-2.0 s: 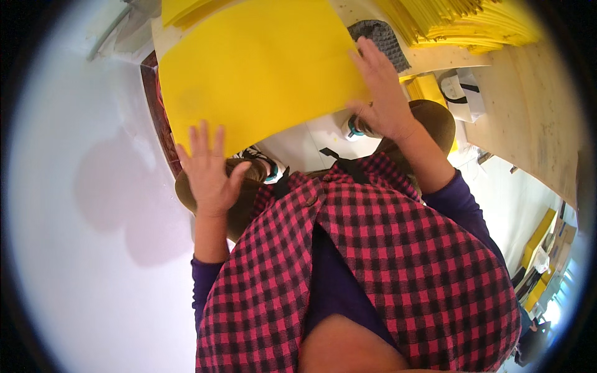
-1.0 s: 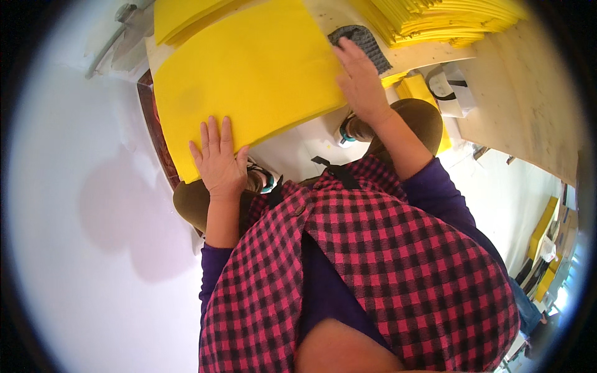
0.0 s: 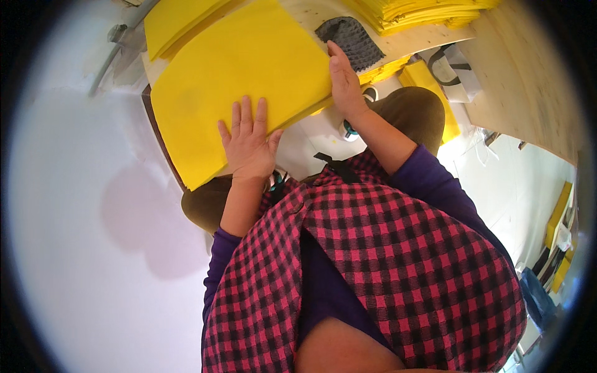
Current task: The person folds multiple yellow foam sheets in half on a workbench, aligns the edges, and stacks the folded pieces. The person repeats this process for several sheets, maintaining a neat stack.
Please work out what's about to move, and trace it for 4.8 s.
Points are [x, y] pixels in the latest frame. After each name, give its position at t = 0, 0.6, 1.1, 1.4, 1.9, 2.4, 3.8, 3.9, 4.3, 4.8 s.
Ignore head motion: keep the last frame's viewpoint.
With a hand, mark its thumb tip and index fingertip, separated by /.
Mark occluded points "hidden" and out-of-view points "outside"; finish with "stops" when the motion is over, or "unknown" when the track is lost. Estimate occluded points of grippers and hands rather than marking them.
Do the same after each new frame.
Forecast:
stack of yellow sheets: [238, 79] [239, 76] [240, 76] [242, 79] [234, 84] [239, 86] [233, 92] stops
right hand: [331, 58]/[329, 44] [311, 77]/[317, 40] [283, 110]/[275, 79] [340, 58]/[345, 36] [349, 50]/[344, 41] [278, 45]/[278, 37] [284, 56]/[285, 50] [271, 42]/[274, 36] [286, 59]/[286, 51] [284, 59]/[286, 52]

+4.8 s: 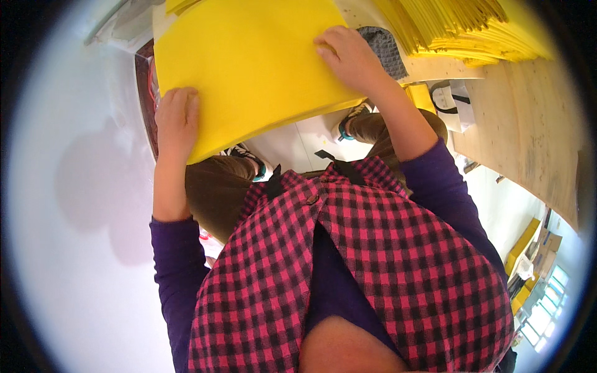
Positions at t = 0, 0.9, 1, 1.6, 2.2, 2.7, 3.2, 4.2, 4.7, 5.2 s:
left hand: [193, 96]/[193, 91] [187, 105]/[187, 102] [182, 97]/[183, 92] [189, 129]/[181, 111] [192, 131]/[189, 117] [192, 128]/[190, 116] [188, 121]/[187, 114] [184, 116]/[182, 110] [188, 121]/[185, 111] [179, 122]/[183, 108]
right hand: [320, 49]/[321, 43] [324, 53]/[325, 46] [321, 43]/[323, 36] [350, 54]/[349, 38] [365, 67]/[364, 54] [365, 71]/[364, 58] [364, 72]/[362, 59] [241, 114]/[239, 102] [227, 104]/[228, 100] [253, 89]/[245, 80]

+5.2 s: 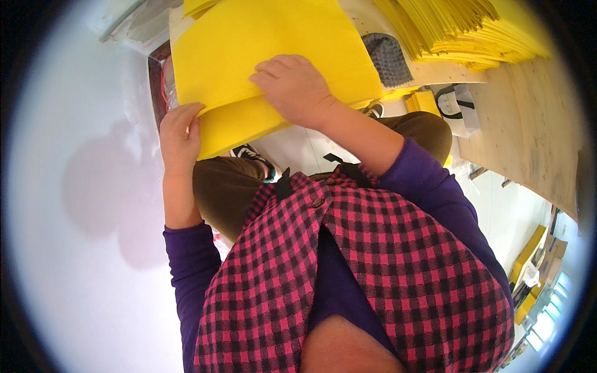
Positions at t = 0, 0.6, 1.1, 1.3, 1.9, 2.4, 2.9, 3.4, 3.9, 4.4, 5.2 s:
left hand: [194, 118]/[199, 105] [196, 127]/[203, 113] [199, 131]/[206, 117] [194, 126]/[200, 112] [221, 126]/[212, 103] [226, 131]/[220, 116] [215, 128]/[210, 113] unknown
right hand: [268, 88]/[260, 80] [346, 72]/[332, 58] [343, 81]/[332, 68] [340, 79]/[331, 66] [326, 89]/[325, 59] [331, 91]/[330, 63] [373, 58]/[372, 52] [365, 62]/[366, 55] [371, 67]/[371, 60] [368, 72]/[370, 69] [372, 79]/[374, 75]

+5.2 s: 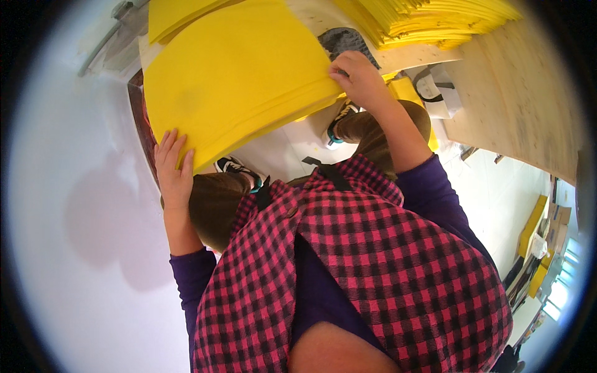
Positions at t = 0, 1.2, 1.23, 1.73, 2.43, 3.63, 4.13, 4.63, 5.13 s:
stack of yellow sheets: [238, 73] [234, 81] [235, 81] [243, 78] [250, 70] [259, 64] stops
left hand: [189, 151]/[183, 136] [150, 134]/[155, 119] [151, 134]/[155, 119] [157, 127]/[154, 111] [294, 87]/[290, 59] [291, 90]/[287, 60] [287, 90]/[287, 60] unknown
right hand: [334, 75]/[335, 71] [332, 53]/[329, 45] [331, 54]/[329, 46] [357, 63]/[351, 54] [344, 61]/[347, 47] [343, 73]/[333, 55] [341, 76]/[335, 56] [344, 72]/[341, 55] [338, 73]/[340, 56]

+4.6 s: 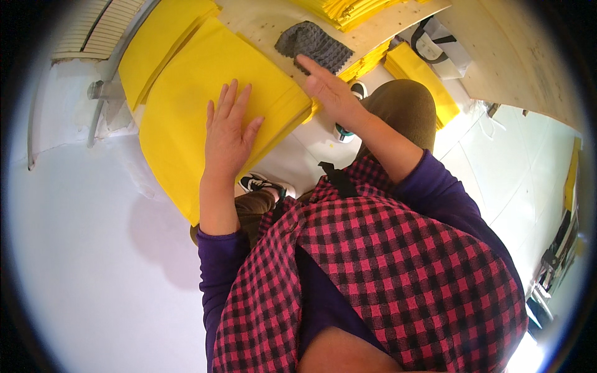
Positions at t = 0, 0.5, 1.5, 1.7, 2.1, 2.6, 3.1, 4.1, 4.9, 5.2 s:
right hand: [306, 81]/[302, 59] [315, 72]/[310, 53] [317, 66]/[318, 62] [319, 61]/[319, 59] [320, 55]/[320, 51] [313, 61]/[314, 58] [296, 99]/[291, 79] [295, 92]/[290, 77] [290, 90]/[281, 75] [278, 82]/[275, 74]

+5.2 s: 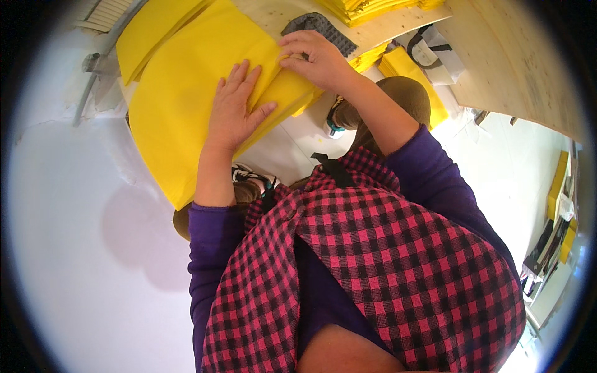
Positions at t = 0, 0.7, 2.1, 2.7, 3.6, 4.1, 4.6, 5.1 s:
left hand: [272, 101]/[257, 68] [257, 91]/[249, 69] stops
right hand: [284, 64]/[281, 56] [309, 82]/[304, 72] [303, 72]/[300, 68] [293, 62]/[294, 59] [294, 64]/[292, 62] [286, 61]/[284, 60] [280, 56]/[279, 54] [277, 47]/[276, 45]

